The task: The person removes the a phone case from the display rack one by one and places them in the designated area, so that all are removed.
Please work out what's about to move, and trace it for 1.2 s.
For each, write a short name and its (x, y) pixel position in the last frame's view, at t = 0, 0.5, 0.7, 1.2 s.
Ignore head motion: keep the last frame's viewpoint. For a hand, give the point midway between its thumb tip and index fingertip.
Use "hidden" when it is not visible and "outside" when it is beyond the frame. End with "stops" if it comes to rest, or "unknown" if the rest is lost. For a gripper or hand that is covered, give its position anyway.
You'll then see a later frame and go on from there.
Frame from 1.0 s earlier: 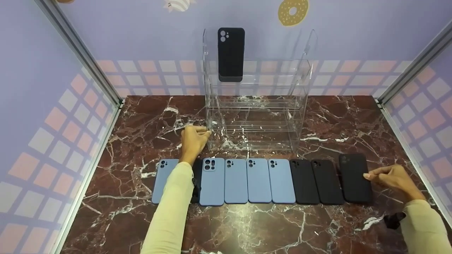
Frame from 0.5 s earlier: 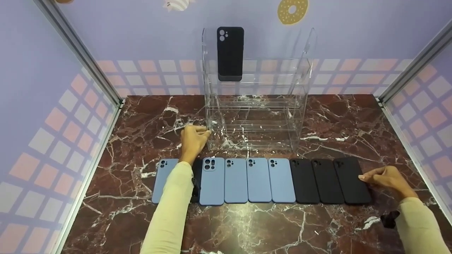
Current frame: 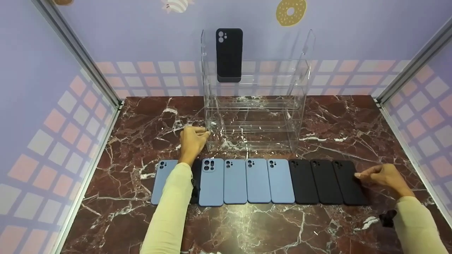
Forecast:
right hand: (354, 174) (316, 139) (297, 124) (258, 87)

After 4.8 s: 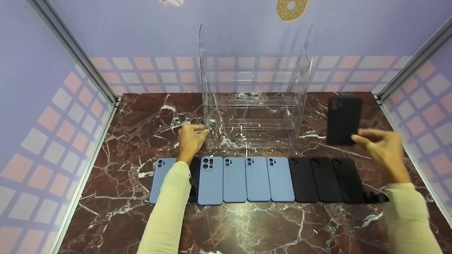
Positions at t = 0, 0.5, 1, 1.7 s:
black phone case: (344, 121) (373, 156) (378, 173) (374, 180)
right hand: (352, 133) (382, 167) (388, 184) (386, 188)

